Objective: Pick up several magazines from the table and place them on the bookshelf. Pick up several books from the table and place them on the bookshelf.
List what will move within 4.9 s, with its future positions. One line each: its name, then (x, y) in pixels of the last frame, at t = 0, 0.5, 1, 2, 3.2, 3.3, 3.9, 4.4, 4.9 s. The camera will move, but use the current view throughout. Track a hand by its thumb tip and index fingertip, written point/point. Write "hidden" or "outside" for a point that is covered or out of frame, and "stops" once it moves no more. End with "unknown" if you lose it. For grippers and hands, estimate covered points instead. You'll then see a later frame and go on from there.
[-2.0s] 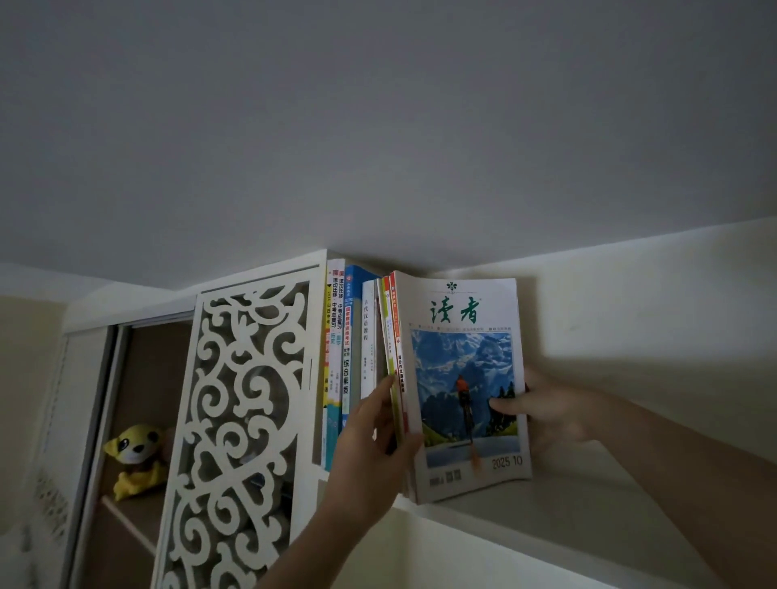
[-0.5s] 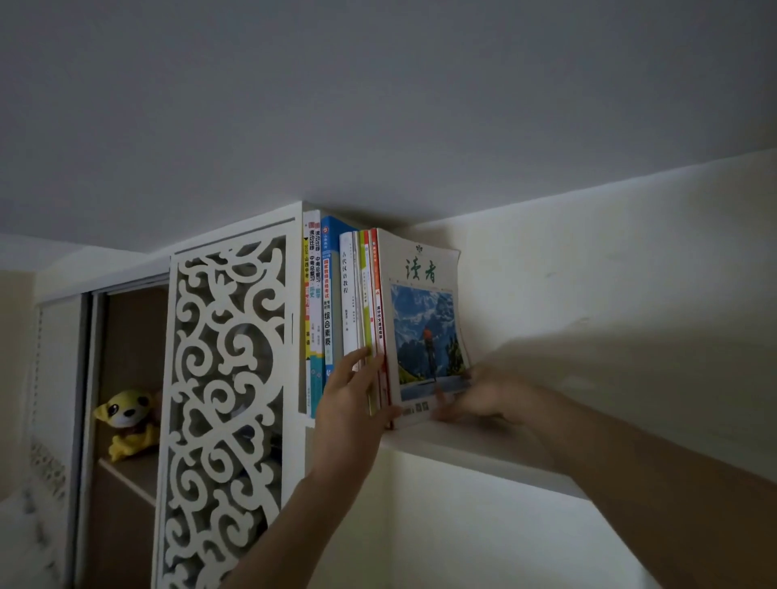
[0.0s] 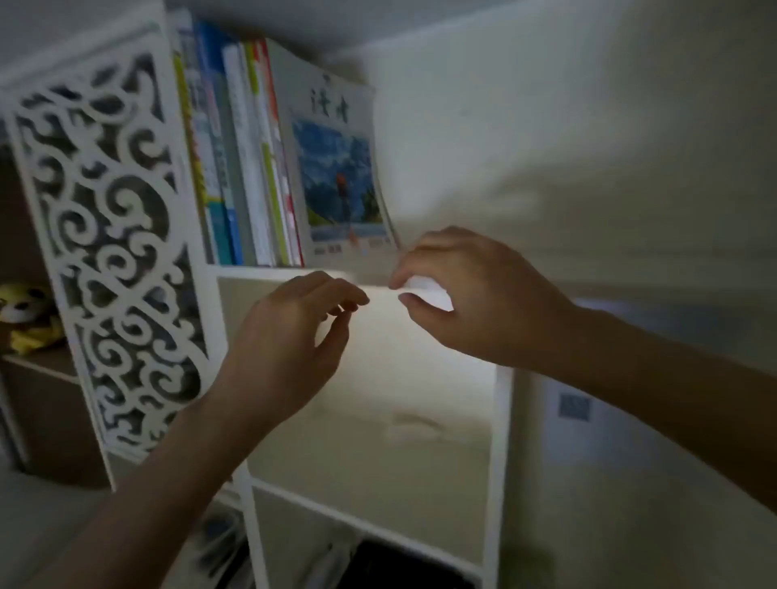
left hand: (345, 317)/(362, 301) outside outside outside outside outside outside outside outside
right hand: (406, 292)/(393, 285) outside outside outside outside outside outside outside unknown

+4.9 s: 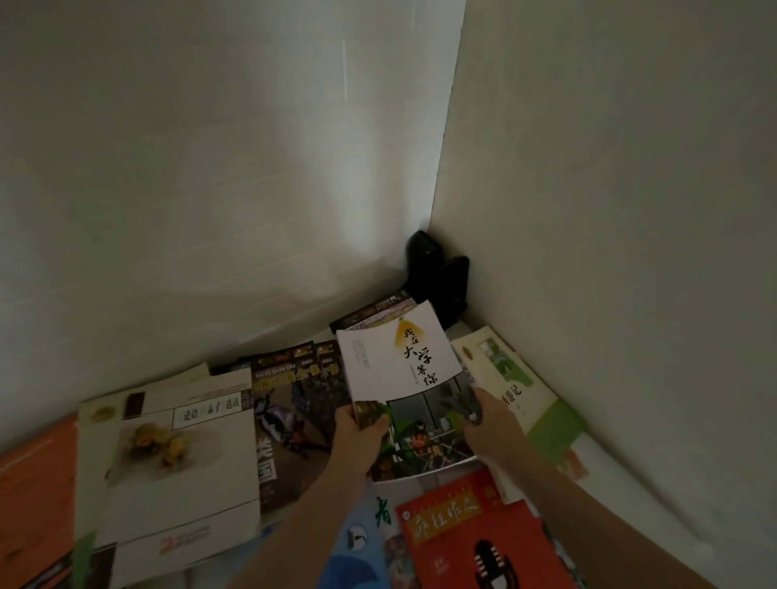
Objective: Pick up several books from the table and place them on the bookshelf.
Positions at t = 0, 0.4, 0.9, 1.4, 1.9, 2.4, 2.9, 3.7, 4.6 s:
white magazine with yellow emblem and garden photo: (407, 391) (407, 383) (327, 425) (327, 491) (231, 474) (206, 486) (205, 476) hidden hidden
camel cover book: (374, 312) (374, 304) (350, 355) (245, 573) (245, 573) (176, 571) outside (135, 525) (211, 495)
left hand: (387, 416)/(366, 409) (384, 401)/(358, 387) (291, 439)/(277, 418) (288, 517)/(276, 488) (184, 503)/(173, 472) (160, 516)/(150, 483) (151, 490)/(154, 492) (179, 501)/(158, 483) (188, 501)/(163, 483)
right hand: (458, 415)/(458, 394) (455, 415)/(457, 393) (373, 465)/(381, 439) (373, 528)/(386, 484) (404, 450)/(412, 454) (380, 448)/(388, 477) (381, 434)/(374, 430) (369, 457)/(403, 397) (427, 414)/(437, 455)

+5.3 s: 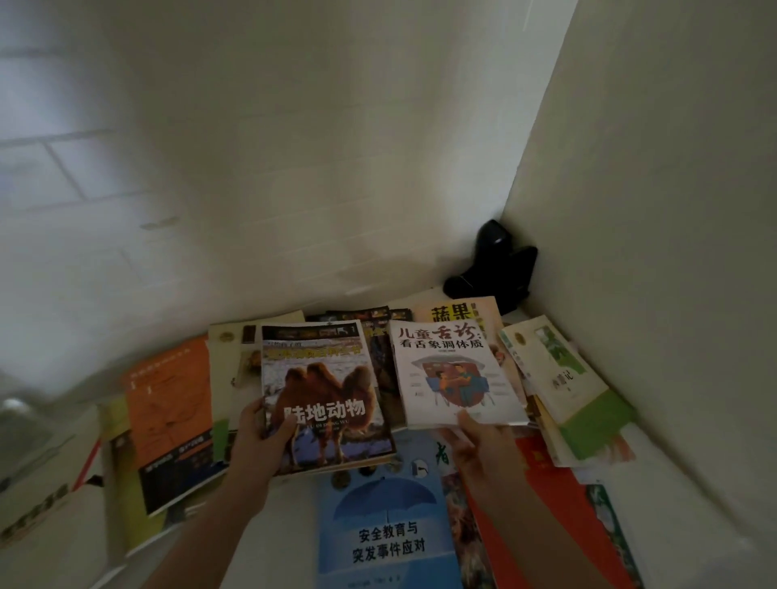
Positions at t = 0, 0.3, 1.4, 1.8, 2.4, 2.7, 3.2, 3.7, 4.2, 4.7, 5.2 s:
white magazine with yellow emblem and garden photo: hidden hidden (390, 352) (390, 390) (384, 423) (279, 291) hidden hidden hidden hidden hidden
camel cover book: (325, 397) (234, 368) (264, 432) (376, 470) hidden hidden hidden hidden hidden hidden hidden
white children's tongue diagnosis book: (455, 374) (335, 390) (382, 433) (389, 476) (387, 480) (297, 407) hidden hidden hidden hidden hidden
left hand: (293, 416)/(273, 399) (283, 386)/(280, 394) (343, 470)/(322, 423) (375, 509)/(327, 443) (345, 498)/(317, 447) (242, 469)/(213, 413) unknown
right hand: (456, 412)/(466, 394) (337, 438)/(352, 420) (421, 462)/(433, 417) (412, 502)/(457, 450) (423, 499)/(432, 474) (368, 450)/(370, 393) unknown

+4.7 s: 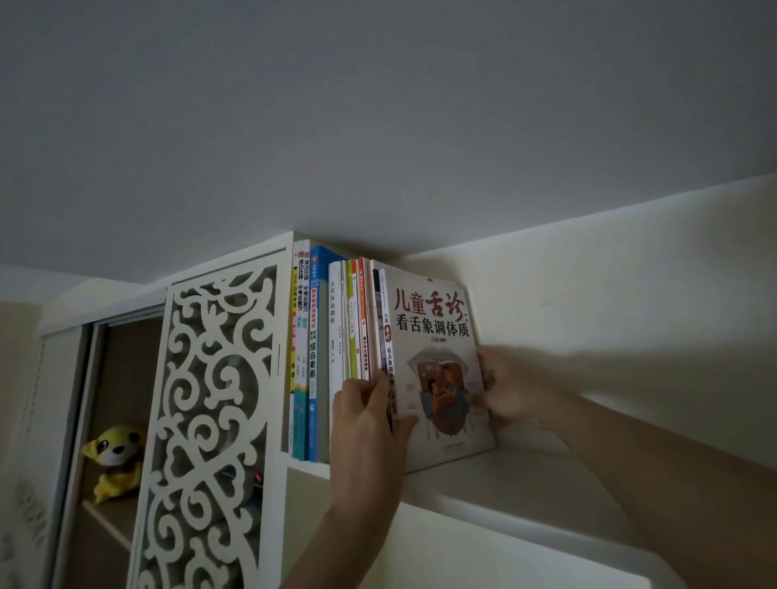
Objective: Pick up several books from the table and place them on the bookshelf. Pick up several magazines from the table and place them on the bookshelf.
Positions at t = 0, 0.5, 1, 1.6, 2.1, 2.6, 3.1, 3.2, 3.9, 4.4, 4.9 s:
left hand: (417, 412)/(389, 364) (412, 414)/(383, 358) (411, 442)/(390, 388) unknown
right hand: (459, 403)/(456, 367) (464, 408)/(460, 414) (459, 431)/(442, 422) unknown

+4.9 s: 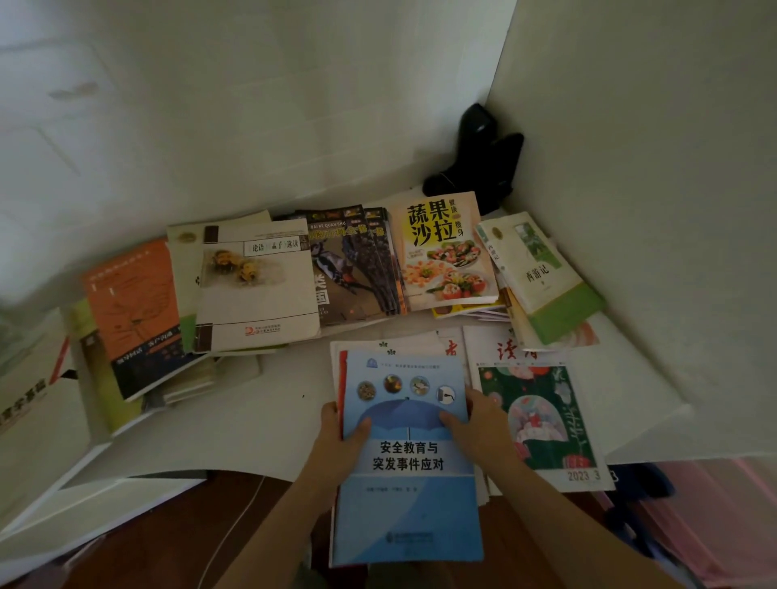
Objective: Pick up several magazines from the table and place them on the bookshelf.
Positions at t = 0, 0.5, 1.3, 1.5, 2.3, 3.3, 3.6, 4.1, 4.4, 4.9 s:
blue umbrella book: (406, 455) (407, 429) (392, 426) (403, 434) (343, 501) (460, 510) (471, 530) (471, 442) hidden hidden
red microphone magazine: (342, 376) (352, 359) (356, 362) (360, 347) (341, 365) (391, 376) (406, 379) (390, 322) (425, 296) (377, 296)
Reader magazine with green floral cover: (538, 413) (538, 413) (531, 408) (534, 411) (417, 426) (466, 419) (475, 434) (479, 364) (445, 379) (431, 358)
Reader magazines with colorful dark cover: (388, 344) (413, 330) (424, 330) (420, 331) hidden hidden (395, 364) (462, 261) hidden hidden
left hand: (369, 418)/(354, 410) (372, 386)/(354, 390) (474, 424)/(482, 408) (379, 408)/(370, 376) (357, 392)/(354, 418) (431, 437)/(403, 415) (440, 431)/(416, 419) (412, 380)/(394, 331) (392, 397)/(377, 356) (389, 378)/(373, 337)
right hand: (443, 411)/(453, 390) (457, 418)/(457, 396) (558, 441)/(576, 438) (554, 452)/(574, 438) (455, 469)/(478, 452) (503, 407)/(508, 406) (491, 427)/(499, 432) (490, 380)/(508, 345) (469, 390)/(488, 350) (460, 372)/(478, 332)

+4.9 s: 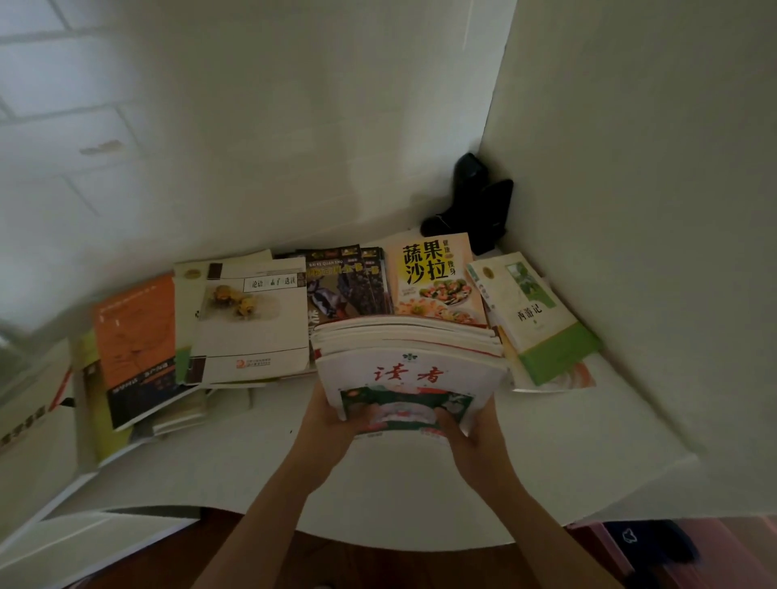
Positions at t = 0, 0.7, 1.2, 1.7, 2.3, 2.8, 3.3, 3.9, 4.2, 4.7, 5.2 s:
red microphone magazine: (357, 333) (277, 333) hidden hidden hidden hidden hidden hidden hidden hidden hidden
Reader magazine with green floral cover: (407, 395) (381, 369) hidden hidden hidden hidden hidden hidden hidden hidden hidden
left hand: (372, 415)/(359, 373) (343, 412)/(319, 369) unknown
right hand: (445, 410)/(464, 370) (426, 391)/(441, 350) unknown

